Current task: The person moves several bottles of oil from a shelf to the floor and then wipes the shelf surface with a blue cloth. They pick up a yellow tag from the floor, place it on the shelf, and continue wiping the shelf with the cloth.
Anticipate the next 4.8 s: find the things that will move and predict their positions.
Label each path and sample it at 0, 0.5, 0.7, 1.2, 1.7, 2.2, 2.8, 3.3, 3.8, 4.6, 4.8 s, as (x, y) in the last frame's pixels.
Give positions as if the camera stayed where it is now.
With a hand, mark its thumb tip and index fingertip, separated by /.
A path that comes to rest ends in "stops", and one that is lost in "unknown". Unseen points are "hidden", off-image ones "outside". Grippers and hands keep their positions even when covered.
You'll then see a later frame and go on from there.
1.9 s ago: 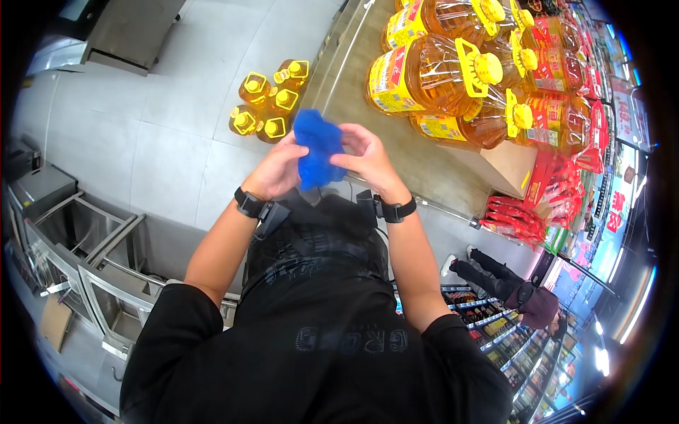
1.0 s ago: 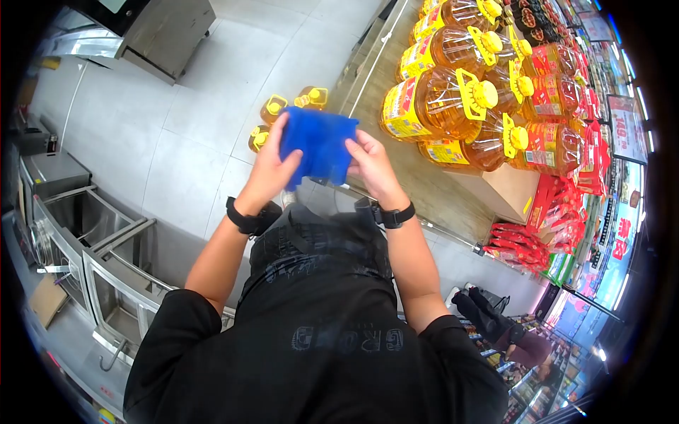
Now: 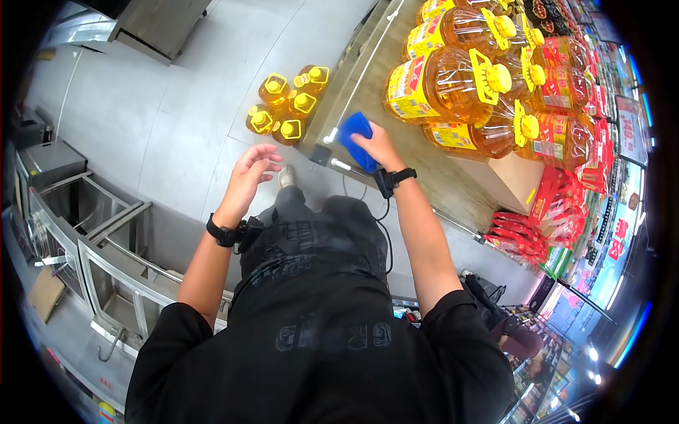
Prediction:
blue cleaning cloth: (358, 140) (319, 131) (313, 153) (289, 163) (300, 184) (307, 178) (307, 168) (297, 177) (291, 179) (342, 176) (367, 185)
left hand: (267, 159)/(275, 149) (268, 162)/(277, 158) (269, 163)/(278, 160) (258, 172)/(266, 168) (257, 171)/(265, 167) (254, 187)/(262, 183) (231, 134)/(239, 135) (257, 145)/(264, 148) (269, 148)/(275, 151) (275, 153)/(282, 157) (281, 161)/(286, 165)
right hand: (356, 136)/(356, 128) (332, 135)/(331, 130) (302, 147)/(303, 149) (294, 155)/(295, 153) (308, 177)/(305, 170) (320, 177)/(311, 169) (313, 178)/(317, 171) (305, 186)/(314, 168) (297, 191)/(303, 169) (333, 189)/(343, 176) (362, 197)/(375, 184)

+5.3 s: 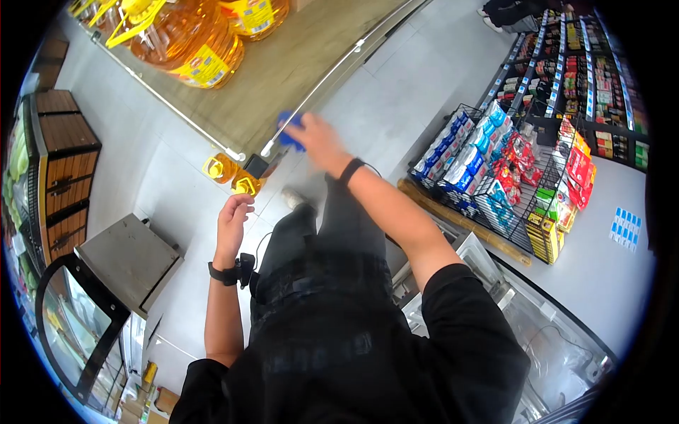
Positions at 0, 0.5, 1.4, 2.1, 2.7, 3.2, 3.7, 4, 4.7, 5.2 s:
blue cleaning cloth: (291, 129) (327, 101) (420, 4) (430, 0) (435, 0) outside (472, 32) (449, 2) outside (317, 64)
left hand: (245, 206)/(251, 199) (271, 169)/(269, 170) (269, 165)/(263, 169) (271, 166)/(263, 167) (268, 166)/(259, 168) (270, 161)/(262, 161) (273, 157)/(274, 161) outside (246, 53)/(255, 21) (278, 104)/(228, 70)
right hand: (304, 136)/(287, 128) (338, 105)/(321, 93) (422, 11)/outside (437, 9)/outside (440, 14)/outside (441, 3)/outside (481, 32)/(475, 24) outside outside outside/(339, 19)

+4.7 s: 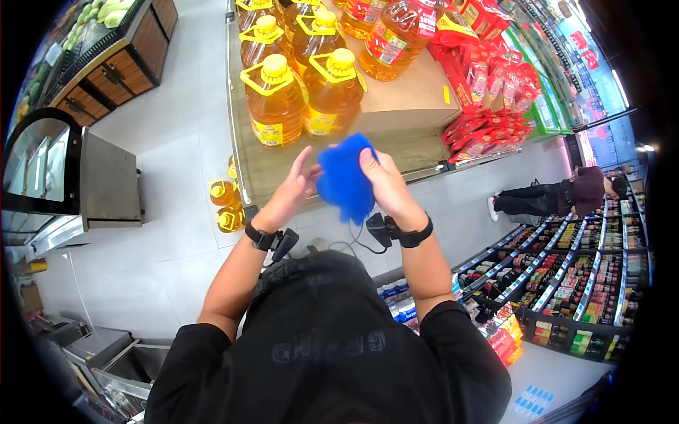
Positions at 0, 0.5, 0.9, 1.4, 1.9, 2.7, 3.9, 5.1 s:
blue cleaning cloth: (346, 178) (323, 192) (354, 184) (423, 178) (419, 183) (425, 175) (421, 164) (463, 177)
left hand: (298, 172)/(314, 148) (295, 197)/(286, 161) (315, 196)/(318, 178) (390, 195)/(391, 180) (425, 164)/(425, 171) (426, 169)/(420, 163) (361, 153)/(358, 154) (459, 151)/(453, 144)
right hand: (364, 148)/(336, 152) (365, 166)/(349, 175) (393, 160)/(374, 160) (450, 169)/(451, 147) (427, 188)/(423, 156) (433, 155)/(427, 161) (461, 142)/(459, 139) (477, 176)/(474, 166)

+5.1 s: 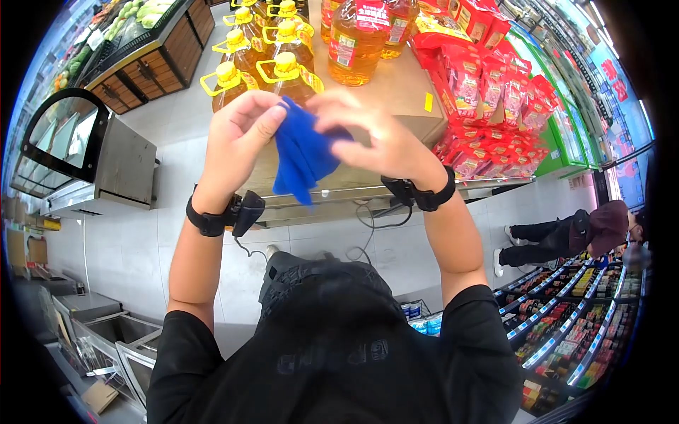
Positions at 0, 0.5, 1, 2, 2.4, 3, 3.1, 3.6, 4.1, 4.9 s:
blue cleaning cloth: (302, 148) (294, 170) (281, 197) (261, 221) (234, 208) (224, 204) (231, 204) (228, 204) (300, 197) (308, 195)
left hand: (282, 114)/(286, 110) (252, 172)/(259, 155) (245, 190)/(280, 184) (239, 234)/(250, 222) (225, 224)/(230, 217) (208, 229)/(213, 226) (202, 226)/(207, 223) (218, 198)/(220, 194) (233, 202)/(230, 200) (235, 200)/(232, 199)
right hand: (334, 150)/(327, 136) (317, 163)/(320, 143) (294, 162)/(291, 158) (276, 206)/(267, 200) (236, 197)/(241, 184) (228, 210)/(229, 196) (234, 208)/(235, 196) (230, 207)/(231, 196) (303, 199)/(302, 187) (310, 196)/(308, 187)

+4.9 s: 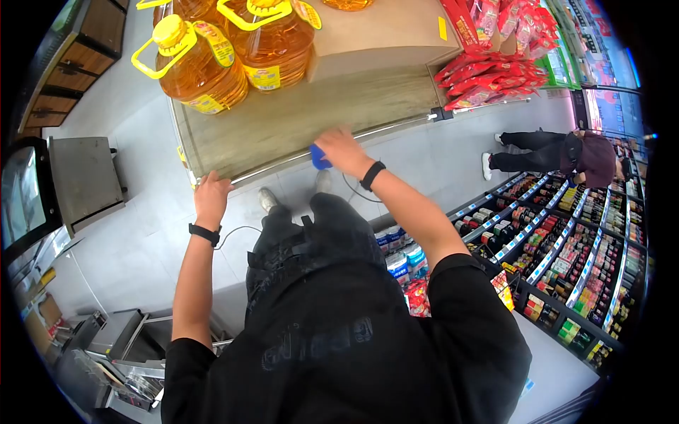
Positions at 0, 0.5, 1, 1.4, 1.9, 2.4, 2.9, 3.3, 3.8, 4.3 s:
blue cleaning cloth: (319, 156) (361, 138) (366, 137) (344, 146) (370, 138) (411, 125) (359, 141) (440, 118) (406, 128) (407, 128)
right hand: (322, 157)/(317, 147) (366, 143)/(360, 123) (368, 141)/(369, 129) (351, 146)/(347, 136) (374, 138)/(371, 129) (413, 126)/(412, 115) (365, 139)/(362, 134) (445, 120)/(442, 109) (407, 125)/(403, 121) (408, 131)/(410, 118)

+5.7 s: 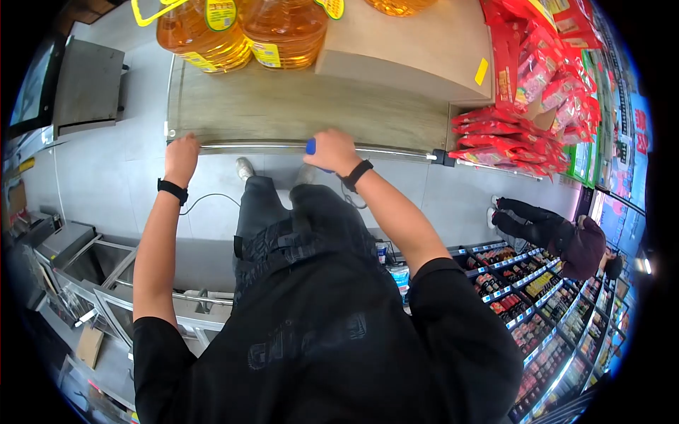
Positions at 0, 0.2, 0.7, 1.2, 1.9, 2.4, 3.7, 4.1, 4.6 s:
blue cleaning cloth: (312, 147) (365, 148) (330, 149) (331, 147) (238, 148) (275, 146) (185, 149) (275, 141) (446, 119)
left hand: (192, 146)/(192, 151) (194, 145)/(192, 148) (196, 147)/(194, 145) (191, 147)/(191, 150) (186, 150)/(184, 150) (180, 151)/(181, 154) (145, 184)/(148, 181) (164, 172)/(167, 170) (219, 181)/(222, 178)
right hand: (311, 159)/(319, 149) (362, 159)/(369, 148) (328, 162)/(335, 151) (328, 145)/(332, 135) (237, 159)/(245, 148) (271, 157)/(281, 146) (186, 161)/(191, 146) (271, 138)/(282, 128) (423, 126)/(450, 118)

